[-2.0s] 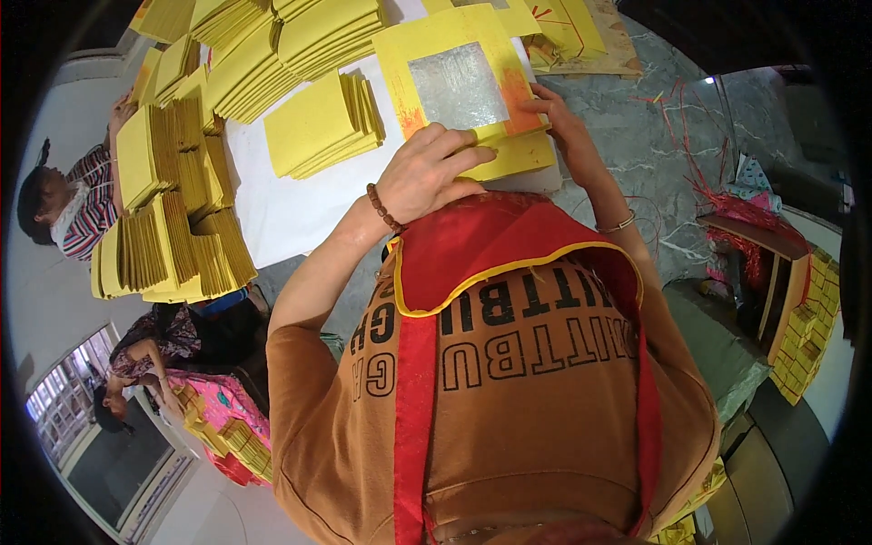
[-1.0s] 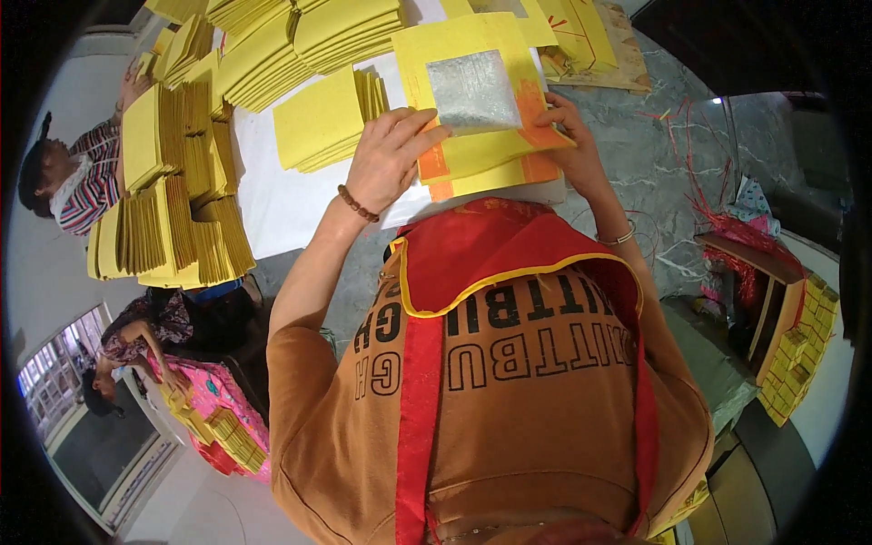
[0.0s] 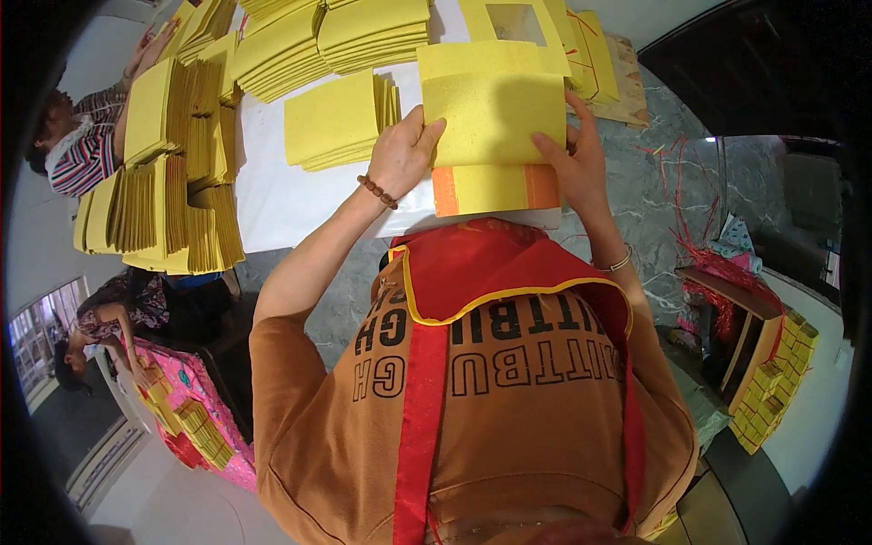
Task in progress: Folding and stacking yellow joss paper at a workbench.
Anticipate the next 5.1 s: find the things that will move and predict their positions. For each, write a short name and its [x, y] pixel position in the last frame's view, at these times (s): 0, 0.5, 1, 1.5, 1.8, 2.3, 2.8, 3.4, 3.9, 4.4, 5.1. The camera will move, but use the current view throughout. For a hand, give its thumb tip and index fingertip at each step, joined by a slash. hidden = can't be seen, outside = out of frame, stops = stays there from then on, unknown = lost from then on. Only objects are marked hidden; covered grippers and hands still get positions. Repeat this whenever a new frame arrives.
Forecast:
yellow joss paper sheet with silver square: [493, 121] [490, 120] [492, 118] [488, 123] [491, 121] [409, 101] [340, 122] [331, 118] stops
left hand: [441, 123]/[426, 137] [444, 116]/[431, 129] [501, 192]/[523, 136] [499, 199]/[512, 144] [486, 167]/[509, 130] [385, 129]/[405, 86] [338, 154]/[347, 122] [354, 159]/[368, 111] [478, 212]/[495, 184] [477, 194]/[477, 190] [473, 178]/[471, 178]
right hand: [536, 137]/[563, 97] [532, 129]/[546, 103] [533, 129]/[542, 107] [531, 155]/[536, 131] [541, 152]/[539, 132] [553, 152]/[566, 121] [548, 149]/[555, 129] [549, 154]/[549, 137] [539, 154]/[539, 143] [547, 150]/[539, 145] [555, 141]/[537, 144]

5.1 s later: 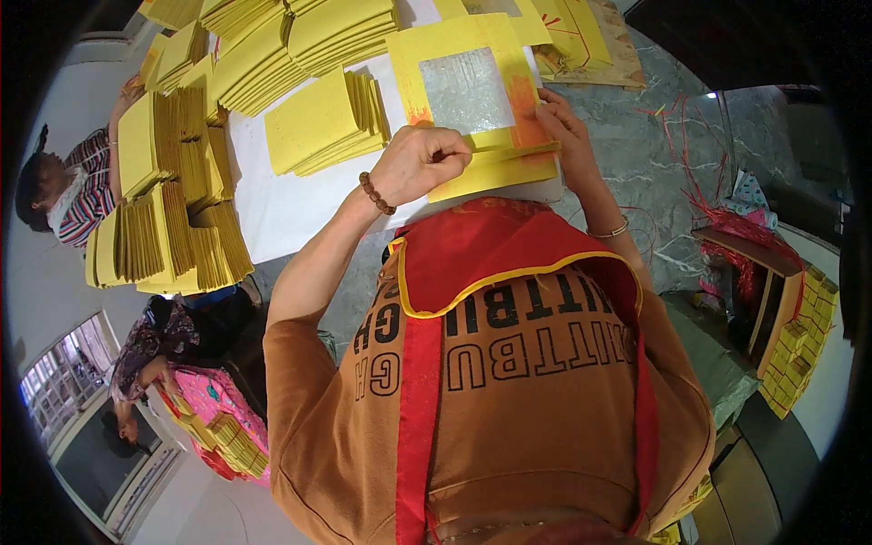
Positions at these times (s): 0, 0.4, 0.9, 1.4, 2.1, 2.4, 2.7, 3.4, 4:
yellow joss paper sheet with silver square: [466, 93] [465, 92] [467, 89] [471, 126] [471, 100] [476, 99] [469, 101] [468, 101] [321, 127]
left hand: [461, 160]/[459, 160] [457, 154]/[455, 160] [417, 148]/[439, 119] [426, 170]/[435, 154] [421, 116]/[404, 89] [438, 117]/[416, 66] [500, 176]/[501, 114] [475, 142]/[490, 96] [321, 157]/[330, 126]
right hand: [542, 111]/[524, 116] [548, 138]/[529, 120] [533, 127]/[527, 110] [532, 164]/[522, 148] [522, 110]/[523, 82] [522, 109]/[524, 83] [518, 114]/[520, 93] [544, 116]/[534, 98] [554, 109]/[555, 90]

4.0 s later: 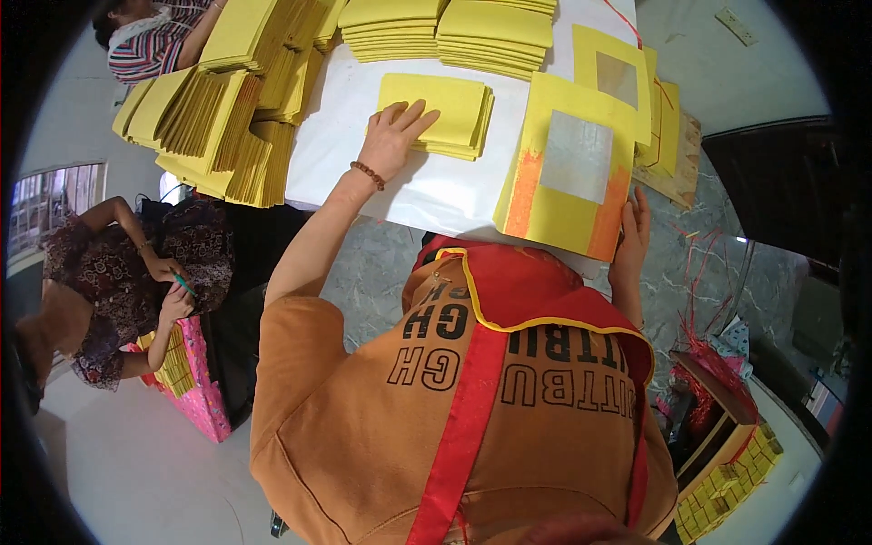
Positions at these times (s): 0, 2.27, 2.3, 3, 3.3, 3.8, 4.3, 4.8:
yellow joss paper sheet with silver square: [432, 110] [419, 93] stops
yellow joss paper sheet with silver square: [575, 161] [570, 151] [570, 151] [568, 150] [572, 153] [563, 197] [569, 178] [565, 173]
left hand: [408, 136]/[434, 112] [544, 205]/[540, 206] [544, 204]/[540, 206] [546, 201]/[542, 200] [525, 214]/[548, 187] [509, 226]/[527, 216] [532, 162]/[524, 162] [531, 159]/[520, 161]
right hand: [629, 204]/[634, 187] [631, 193]/[604, 185] [631, 194]/[604, 186] [598, 213]/[604, 190] [599, 213]/[609, 195] [589, 260]/[591, 240] [606, 214]/[617, 188] [605, 203]/[613, 184]

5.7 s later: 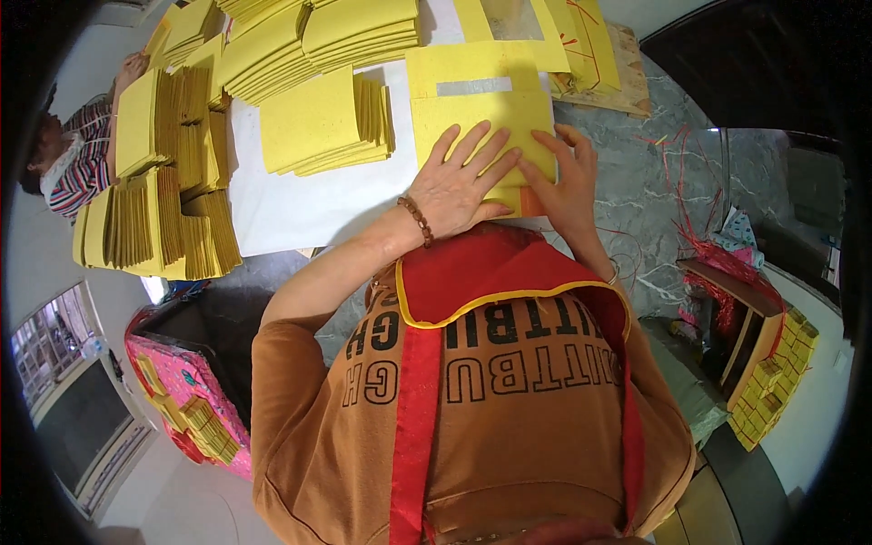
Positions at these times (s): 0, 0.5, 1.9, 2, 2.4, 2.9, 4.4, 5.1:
stack of folded yellow joss papers: [324, 125] [324, 125] [336, 126] [339, 124] [335, 137] [332, 152] [328, 165] [334, 156]
left hand: [506, 210]/[517, 152] [497, 188]/[513, 145] [309, 128]/[299, 124] [315, 120]/[306, 120] [315, 140]/[325, 123] [312, 181]/[269, 108] [331, 216]/[299, 136] [341, 210]/[295, 131]
right hand: [533, 160]/[539, 134] [537, 164]/[538, 135] [362, 125]/[385, 96] [365, 126]/[388, 99] [374, 144]/[399, 113] [353, 197]/[394, 119] [333, 213]/[341, 164] [339, 188]/[346, 149]

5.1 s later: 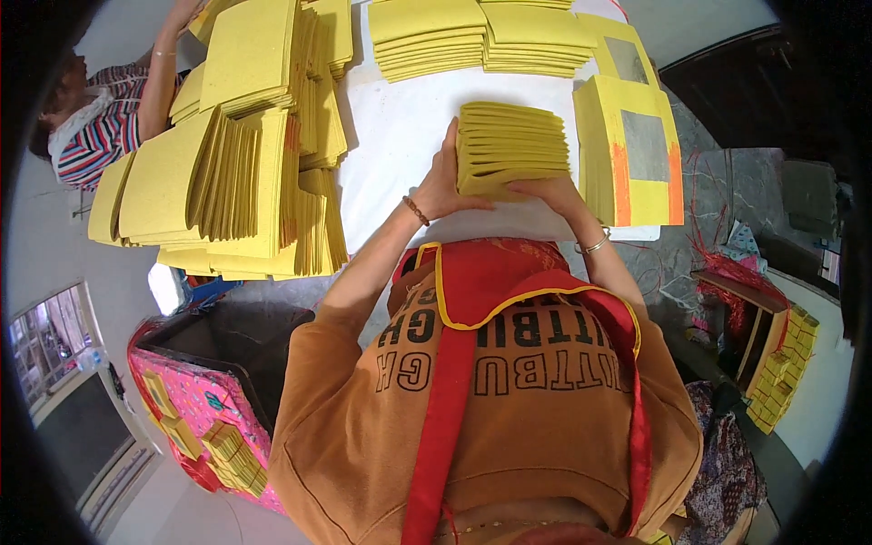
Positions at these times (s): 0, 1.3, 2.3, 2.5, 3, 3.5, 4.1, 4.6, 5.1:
stack of folded yellow joss papers: [511, 151] [503, 151] [509, 138] [511, 146] [491, 154] [494, 151] [496, 147] [497, 155] [507, 144]
left hand: [494, 208]/[460, 116] [496, 187]/[466, 130] [396, 140]/[391, 63] [426, 196]/[429, 85] [462, 187]/[444, 126] [464, 189]/[451, 129] [528, 195]/[546, 131] [491, 185]/[533, 110] [484, 167]/[497, 83]
right hand: [508, 184]/[510, 147] [505, 177]/[519, 123] [531, 190]/[555, 136] [532, 197]/[555, 140] [511, 188]/[527, 147] [509, 190]/[524, 145] [504, 188]/[518, 144] [506, 191]/[522, 144] [534, 183]/[577, 136]

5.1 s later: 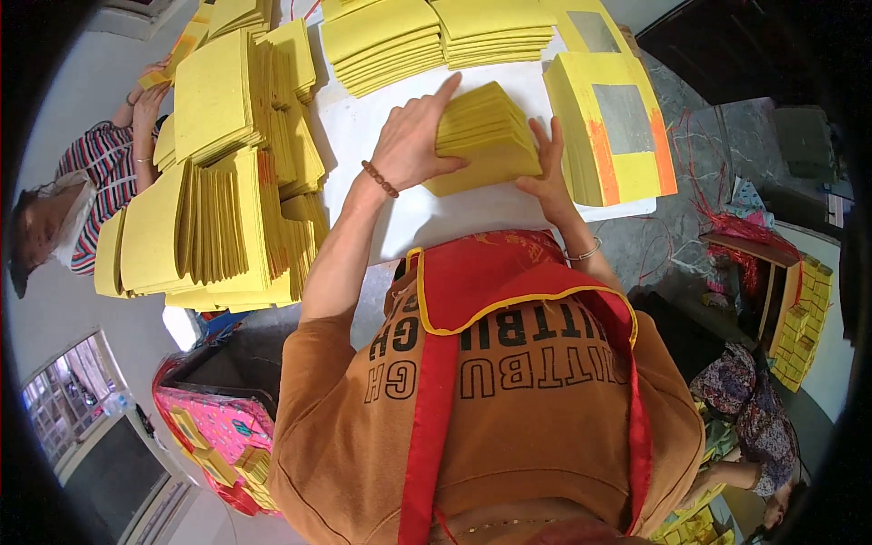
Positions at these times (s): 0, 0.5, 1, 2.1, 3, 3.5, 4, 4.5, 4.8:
stack of folded yellow joss papers: [480, 139] [483, 142] [479, 144] [466, 146] [469, 140] [468, 113] [467, 108] stops
left hand: [460, 166]/[457, 79] [468, 188]/[448, 121] [466, 183]/[447, 136] [449, 172]/[435, 117] [439, 178]/[386, 113] [436, 124]/[410, 111] [439, 120]/[395, 101] [479, 140]/[483, 112] [478, 137]/[482, 110]
right hand: [513, 174]/[552, 117] [483, 186]/[507, 118] [496, 183]/[514, 109] [487, 176]/[493, 117] [493, 175]/[502, 127] [510, 97]/[499, 108] [514, 94]/[510, 94] [518, 103]/[512, 96] [508, 139]/[517, 99]

